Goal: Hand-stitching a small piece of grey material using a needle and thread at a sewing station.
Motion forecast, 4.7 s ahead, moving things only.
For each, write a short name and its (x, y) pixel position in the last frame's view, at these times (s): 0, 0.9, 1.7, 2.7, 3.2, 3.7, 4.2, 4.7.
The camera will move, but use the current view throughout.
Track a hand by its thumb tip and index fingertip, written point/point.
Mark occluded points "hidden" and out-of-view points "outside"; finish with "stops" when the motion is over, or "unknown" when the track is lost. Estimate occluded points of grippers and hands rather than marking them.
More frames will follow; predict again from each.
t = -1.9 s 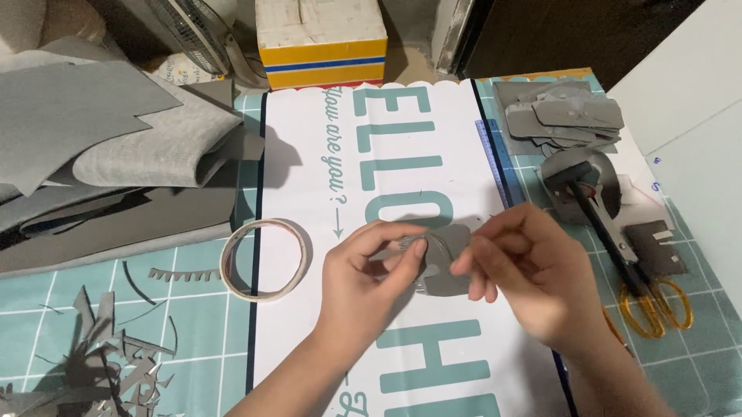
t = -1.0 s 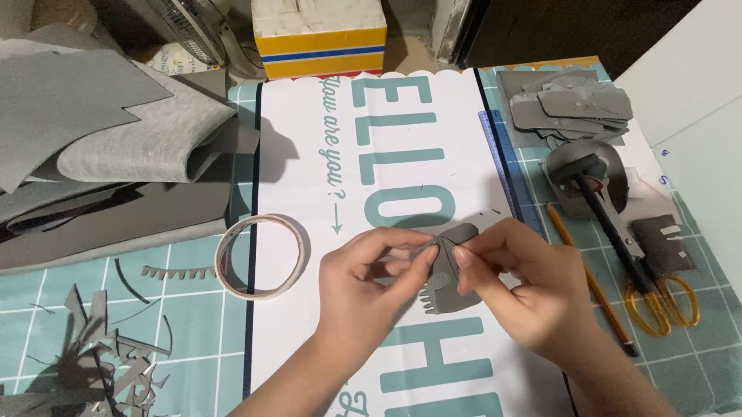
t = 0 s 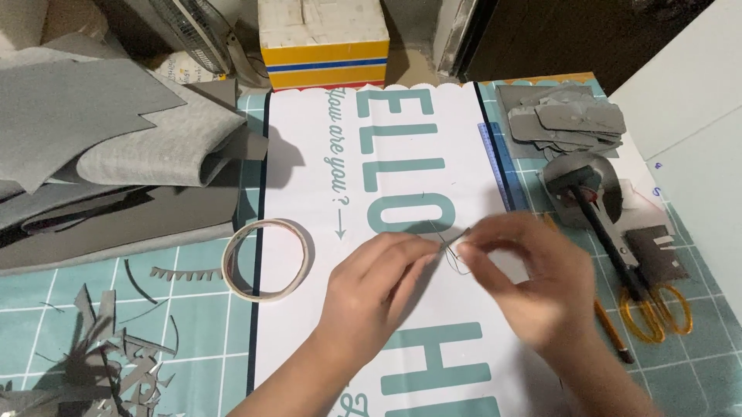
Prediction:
small grey leather piece with flower motif: (443, 244) (454, 278) (477, 340) (450, 290) (445, 290) (450, 270) (433, 271) (392, 321)
sewing needle with thread: (449, 246) (463, 268) (573, 192) (467, 257) (458, 251) (456, 258) (479, 250) (435, 280)
left hand: (428, 257)/(432, 252) (442, 274)/(452, 269) (461, 297)/(461, 292) (430, 253)/(434, 249) (430, 253)/(433, 251) (445, 281)/(450, 264) (411, 240)/(419, 240) (432, 273)/(426, 285)
right hand: (464, 248)/(473, 240) (470, 262)/(468, 253) (567, 199)/(577, 195) (474, 261)/(489, 260) (482, 267)/(482, 266) (474, 273)/(470, 275) (491, 255)/(492, 250) (454, 285)/(450, 282)

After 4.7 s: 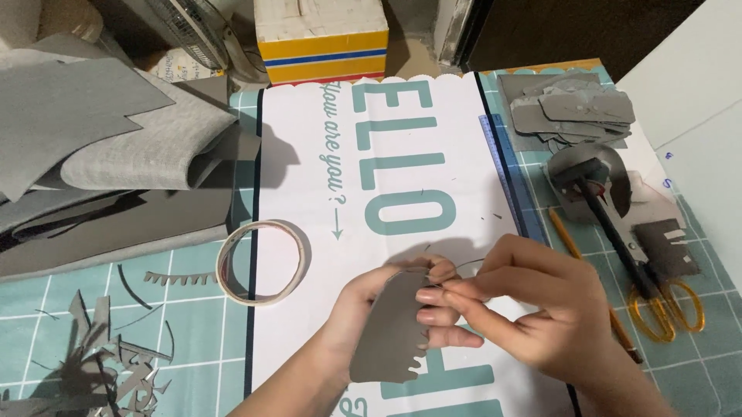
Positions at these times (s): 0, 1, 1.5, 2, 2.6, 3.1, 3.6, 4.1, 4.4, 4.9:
small grey leather piece with flower motif: (391, 328) (443, 327) (432, 343) (439, 326) (453, 317) (440, 276) (440, 274) (445, 284) (445, 280) (435, 254)
sewing needle with thread: (436, 284) (464, 264) (454, 275) (475, 246) (554, 247) (687, 207) (454, 259) (452, 252) (450, 253) (446, 254)
left hand: (432, 276)/(426, 290) (432, 258)/(442, 269) (442, 271)/(444, 276) (436, 261)/(434, 261) (446, 270)/(440, 266) (427, 255)/(428, 249) (421, 250)/(430, 241) (432, 260)/(439, 250) (438, 264)/(436, 261) (425, 259)/(421, 253)
right hand: (455, 289)/(451, 286) (471, 274)/(474, 275) (469, 278)/(467, 277) (480, 252)/(484, 246) (546, 244)/(549, 246) (665, 206)/(667, 221) (470, 269)/(473, 280) (466, 269)/(468, 277) (463, 271)/(463, 273) (457, 277)/(460, 268)

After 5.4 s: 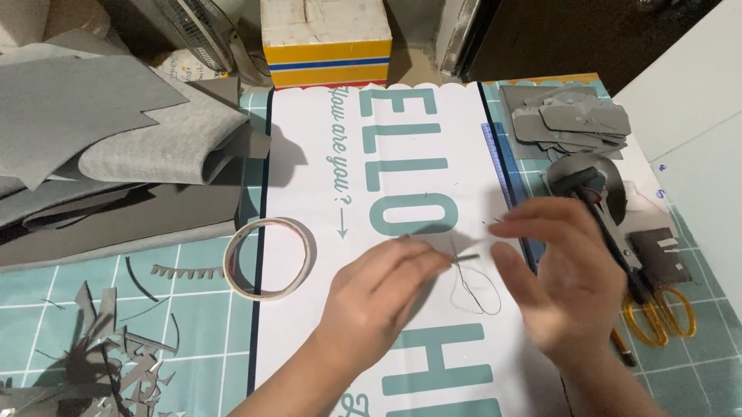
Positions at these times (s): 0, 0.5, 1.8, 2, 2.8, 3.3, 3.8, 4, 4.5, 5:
small grey leather piece with flower motif: (459, 258) (478, 290) (443, 287) (443, 287) (454, 263) (413, 284) (402, 321) (401, 321) (411, 321) (440, 334)
sewing needle with thread: (456, 255) (531, 214) (460, 256) (460, 254) (458, 261) (485, 261) (439, 274) (438, 274) (445, 263) (466, 273)
left hand: (433, 269)/(441, 256) (462, 290)/(466, 282) (432, 252)/(437, 243) (435, 254)/(438, 244) (447, 274)/(448, 266) (413, 242)/(425, 242) (433, 275)/(434, 277) (436, 274)/(438, 276) (432, 254)/(446, 259) (457, 283)/(460, 268)
right hand: (496, 246)/(497, 232) (540, 208)/(526, 213) (476, 277)/(480, 270) (476, 276)/(480, 271) (470, 275)/(474, 284) (493, 270)/(494, 265) (459, 285)/(452, 277) (458, 283)/(453, 275) (460, 275)/(459, 270) (472, 281)/(474, 276)

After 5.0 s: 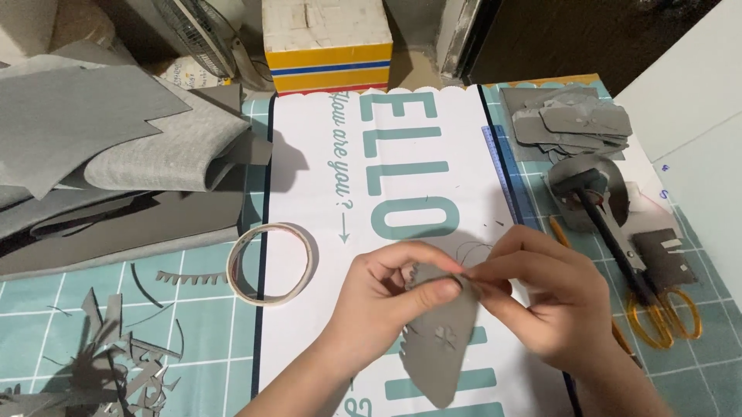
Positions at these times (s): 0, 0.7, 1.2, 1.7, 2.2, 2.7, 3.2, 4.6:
small grey leather piece with flower motif: (441, 336) (435, 332) (439, 311) (432, 277) (437, 273) (445, 283) (446, 286) (447, 289)
sewing needle with thread: (466, 275) (458, 266) (448, 258) (600, 212) (461, 253) (456, 251) (455, 249) (459, 270)
left hand: (457, 285)/(459, 270) (446, 274)/(452, 247) (441, 261)/(441, 259) (416, 241)/(415, 241) (425, 247)/(422, 240) (430, 252)/(432, 242) (430, 252)/(432, 242) (445, 279)/(451, 276)
right hand: (472, 283)/(473, 277) (477, 277)/(478, 254) (456, 264)/(454, 267) (585, 226)/(588, 235) (480, 266)/(466, 237) (469, 272)/(473, 279) (469, 270)/(471, 273) (466, 272)/(468, 274)

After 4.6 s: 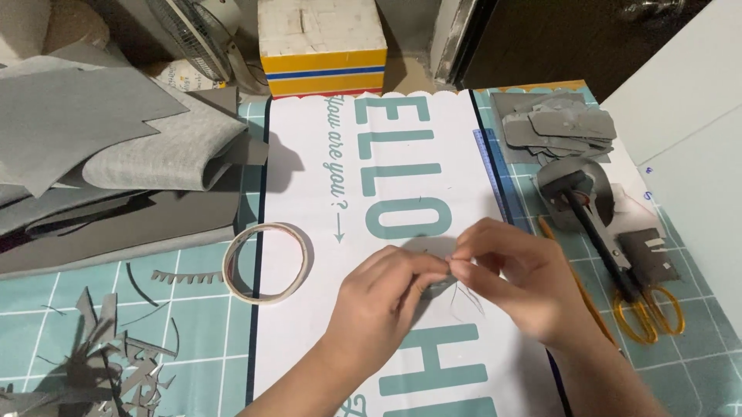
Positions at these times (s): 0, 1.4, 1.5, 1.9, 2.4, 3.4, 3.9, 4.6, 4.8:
small grey leather piece with flower motif: (438, 285) (462, 315) (459, 328) (455, 333) (439, 297) (436, 298) (445, 267) (390, 313) (392, 316)
sewing needle with thread: (450, 266) (512, 216) (535, 205) (610, 198) (519, 230) (457, 256) (454, 263) (445, 276) (439, 277)
left hand: (436, 275)/(442, 272) (457, 284)/(455, 276) (457, 285)/(455, 279) (452, 285)/(449, 282) (437, 265)/(437, 252) (437, 264)/(439, 254) (443, 277)/(442, 268) (422, 259)/(426, 272) (425, 262)/(437, 275)
right hand: (457, 269)/(459, 271) (516, 215)/(513, 230) (519, 219)/(532, 222) (592, 187)/(597, 203) (526, 235)/(519, 225) (471, 268)/(478, 272) (465, 274)/(475, 278) (456, 288)/(463, 287) (458, 288)/(466, 292)

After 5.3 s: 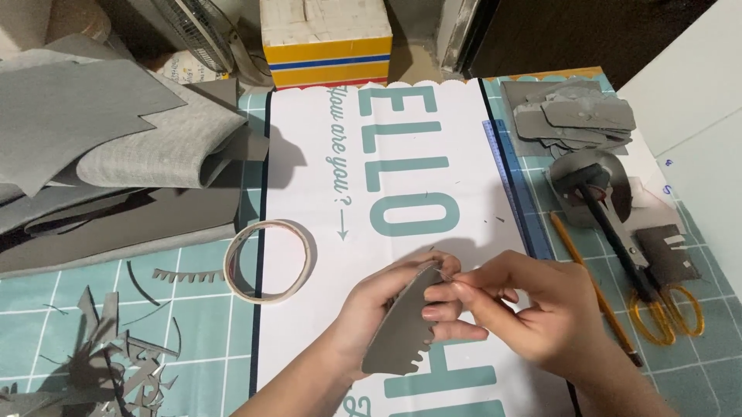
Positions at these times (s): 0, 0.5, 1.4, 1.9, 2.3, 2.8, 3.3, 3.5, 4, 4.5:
small grey leather piece with flower motif: (402, 322) (438, 329) (445, 343) (455, 320) (454, 322) (454, 331) (448, 334) (438, 334) (442, 314) (436, 273)
sewing needle with thread: (445, 276) (462, 264) (466, 276) (468, 268) (463, 264) (465, 265) (469, 268) (461, 279) (495, 267) (623, 221)
left hand: (442, 268)/(448, 281) (442, 262)/(452, 264) (454, 277)/(450, 275) (454, 276)/(448, 278) (448, 269)/(444, 271) (451, 267)/(449, 266) (456, 271)/(458, 274) (449, 274)/(446, 279) (437, 263)/(434, 266) (422, 245)/(423, 247)
right hand: (459, 292)/(471, 298) (479, 277)/(480, 269) (483, 275)/(477, 276) (483, 262)/(479, 275) (474, 263)/(475, 267) (479, 271)/(485, 265) (480, 263)/(493, 263) (491, 265)/(475, 286) (485, 284)/(505, 274) (616, 216)/(618, 225)

